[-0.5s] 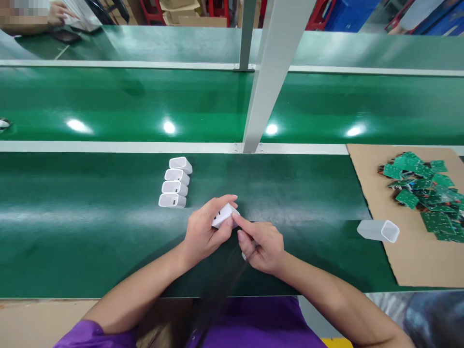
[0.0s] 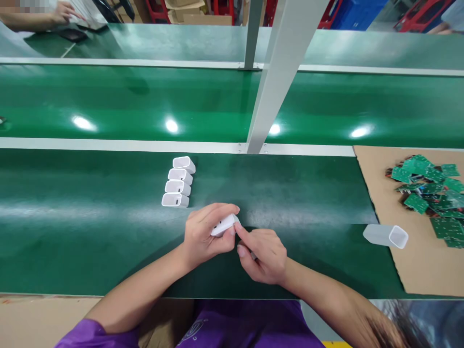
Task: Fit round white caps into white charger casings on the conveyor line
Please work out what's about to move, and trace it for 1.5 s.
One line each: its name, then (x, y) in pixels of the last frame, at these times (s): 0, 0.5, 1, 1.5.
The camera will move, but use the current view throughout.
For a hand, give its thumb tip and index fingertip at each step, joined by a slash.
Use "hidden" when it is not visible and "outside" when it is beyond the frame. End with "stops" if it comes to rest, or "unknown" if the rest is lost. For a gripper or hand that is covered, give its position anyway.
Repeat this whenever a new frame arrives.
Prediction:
white charger casing: (225, 225) (227, 224) (227, 221) (224, 216)
left hand: (231, 222)/(239, 213) (233, 221)/(242, 208) (235, 219)/(239, 202) (233, 217)/(238, 204)

